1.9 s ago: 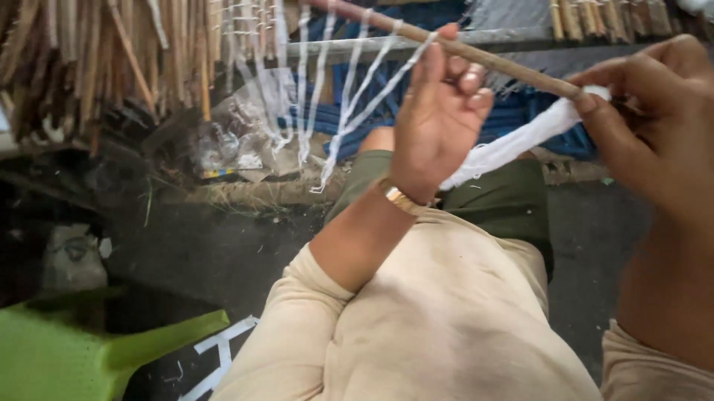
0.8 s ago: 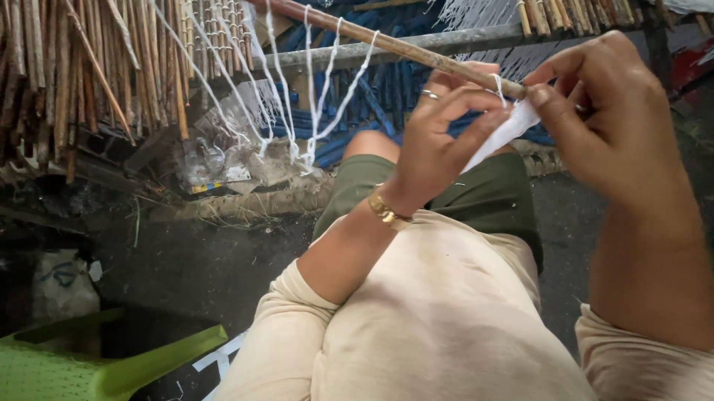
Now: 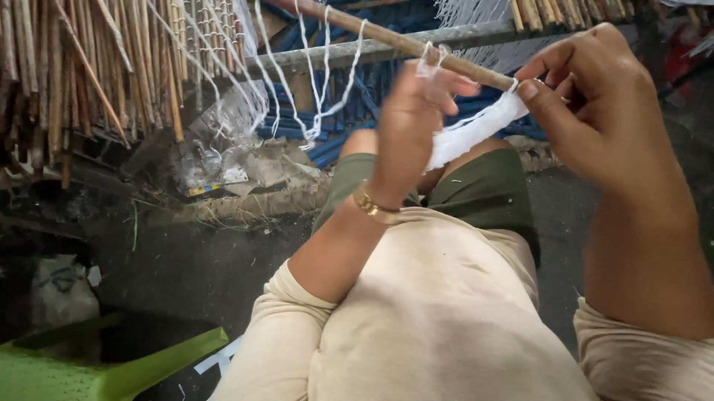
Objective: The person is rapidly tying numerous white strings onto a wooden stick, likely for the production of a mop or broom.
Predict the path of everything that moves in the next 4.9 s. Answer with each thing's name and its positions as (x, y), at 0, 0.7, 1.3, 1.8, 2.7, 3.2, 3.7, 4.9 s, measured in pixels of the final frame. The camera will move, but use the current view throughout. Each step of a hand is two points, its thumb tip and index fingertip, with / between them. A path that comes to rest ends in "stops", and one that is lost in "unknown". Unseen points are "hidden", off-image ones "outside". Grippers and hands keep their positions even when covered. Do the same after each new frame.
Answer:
reddish-brown wooden stick with white strings: (357, 26) (353, 27) (324, 21) (320, 19) (324, 20) (338, 17) (440, 1) (447, 7)
bundle of white strings: (477, 129) (475, 137) (478, 145) (479, 140) (483, 143) (480, 135) (498, 125) (498, 100)
left hand: (443, 89)/(454, 103) (476, 96)/(483, 97) (435, 90)/(447, 84) (425, 76)/(448, 88) (433, 83)/(439, 87) (361, 65)/(381, 56) (366, 137)/(379, 157) (462, 100)/(485, 86)
right hand: (527, 84)/(525, 79) (524, 82)/(537, 83) (558, 80)/(525, 65) (519, 79)/(507, 60) (565, 84)/(539, 83) (507, 75)/(507, 58) (560, 24)/(539, 6) (524, 33)/(553, 28)

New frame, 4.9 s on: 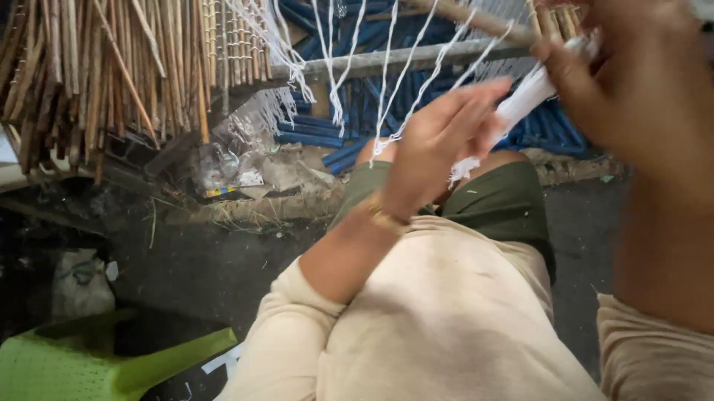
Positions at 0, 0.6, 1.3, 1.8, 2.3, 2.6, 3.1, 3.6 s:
reddish-brown wooden stick with white strings: (469, 17) (353, 15) (373, 17) (360, 17) (265, 38) (261, 60) (274, 52) (281, 36)
bundle of white strings: (517, 108) (483, 105) (509, 112) (508, 126) (500, 148) (649, 187) (587, 214) (539, 234)
left hand: (481, 107)/(504, 95) (452, 69)/(462, 82) (496, 108)/(499, 92) (478, 100)/(487, 92) (444, 87)/(462, 79) (376, 78)/(392, 75) (391, 79)/(408, 74) (469, 101)/(478, 95)
right hand: (544, 43)/(573, 39) (533, 80)/(530, 60) (547, 75)/(540, 60) (550, 80)/(534, 63) (563, 124)/(553, 116) (674, 168)/(665, 150) (489, 216)/(483, 207) (508, 126)/(502, 98)

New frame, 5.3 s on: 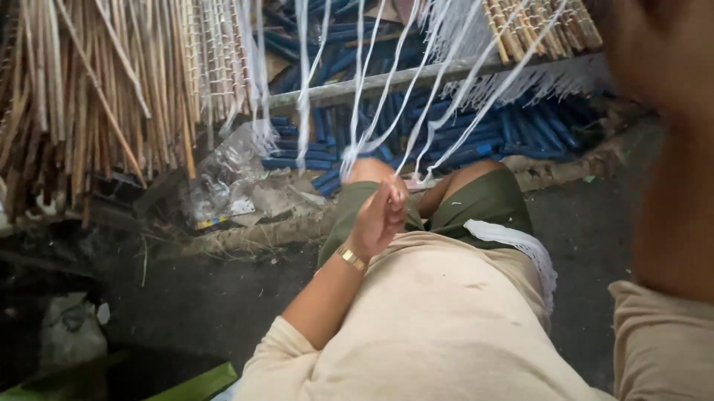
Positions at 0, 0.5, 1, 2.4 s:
left hand: (385, 179)/(395, 202) (397, 210)/(405, 218) (399, 211)/(404, 221) (228, 146)/(198, 135)

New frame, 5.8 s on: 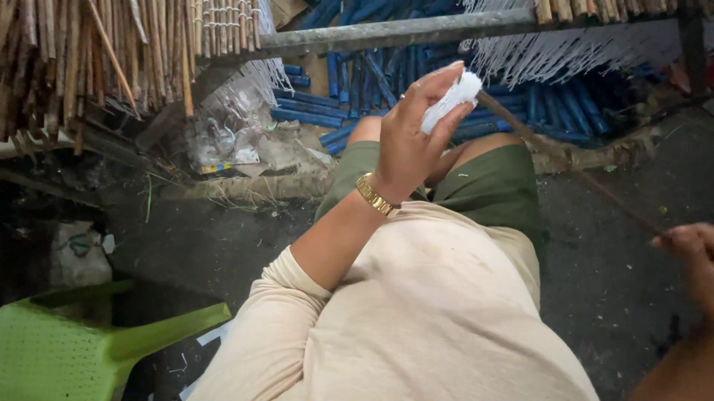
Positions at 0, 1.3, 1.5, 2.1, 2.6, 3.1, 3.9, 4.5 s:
bundle of white strings: (446, 106) (524, 164) (509, 147) (497, 155) (496, 149) (487, 161) (489, 149) (499, 152)
thin gray-brown wooden stick: (569, 164) (414, 78) (360, 47) (343, 55) (378, 34) (373, 35) (367, 38) (375, 27)
left hand: (468, 110)/(456, 72) (325, 54)/(341, 35) (510, 124)/(512, 116) (486, 129)/(500, 134) (453, 91)/(464, 94) (423, 73)/(437, 82) (475, 103)/(495, 122) (499, 123)/(491, 100)
right hand: (680, 226)/(662, 239) (584, 121)/(580, 105) (574, 100)/(562, 91) (518, 118)/(531, 116) (542, 106)/(552, 107) (534, 105)/(546, 108) (548, 108)/(540, 94) (531, 101)/(554, 105)

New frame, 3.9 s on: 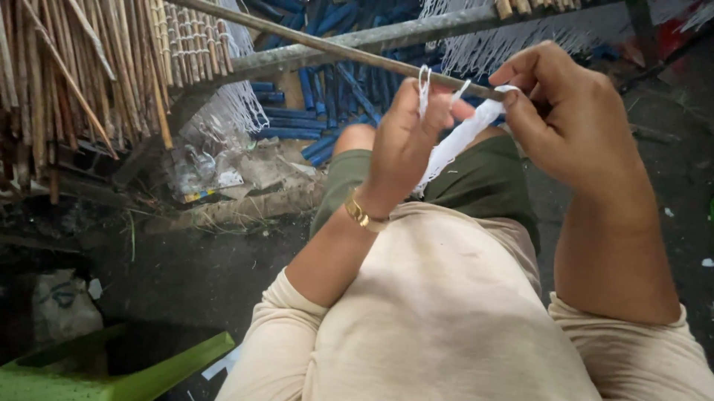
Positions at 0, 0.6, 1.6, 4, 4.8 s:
bundle of white strings: (461, 139) (471, 141) (491, 128) hidden hidden
thin gray-brown wooden stick: (329, 47) (336, 35) (316, 28) hidden hidden
left hand: (441, 98)/(463, 113) (466, 113)/(456, 93) (369, 56)/(384, 64) (318, 126)/(331, 132) (305, 6)/(303, 8)
right hand: (511, 94)/(501, 81) (494, 89)/(516, 90) (521, 82)/(495, 58) unknown

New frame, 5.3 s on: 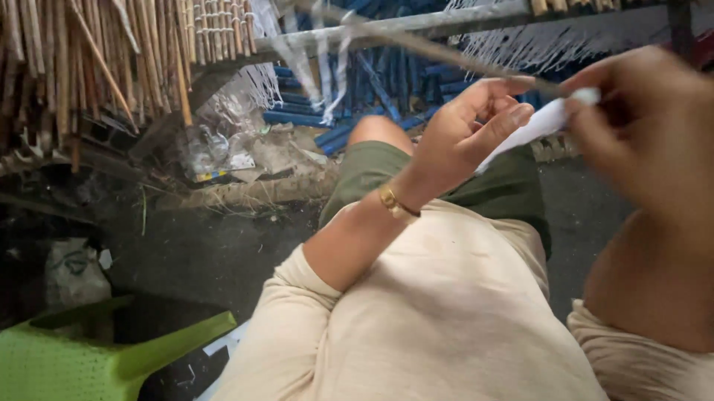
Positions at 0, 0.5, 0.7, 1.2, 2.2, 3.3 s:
bundle of white strings: (530, 128) (503, 146) (493, 148) (503, 158) (499, 158) (505, 148)
thin gray-brown wooden stick: (413, 42) (272, 48) (335, 35) (324, 43) (373, 54) (368, 39)
left hand: (513, 114)/(524, 93) (510, 139)/(513, 128) (492, 123)/(502, 121) (499, 131)/(510, 123) (483, 117)/(492, 119) (499, 110)/(509, 111)
right hand: (572, 104)/(567, 90) (537, 114)/(532, 97) (556, 114)/(544, 102) (528, 116)/(551, 125) (556, 117)/(544, 114) (559, 113)/(557, 106)

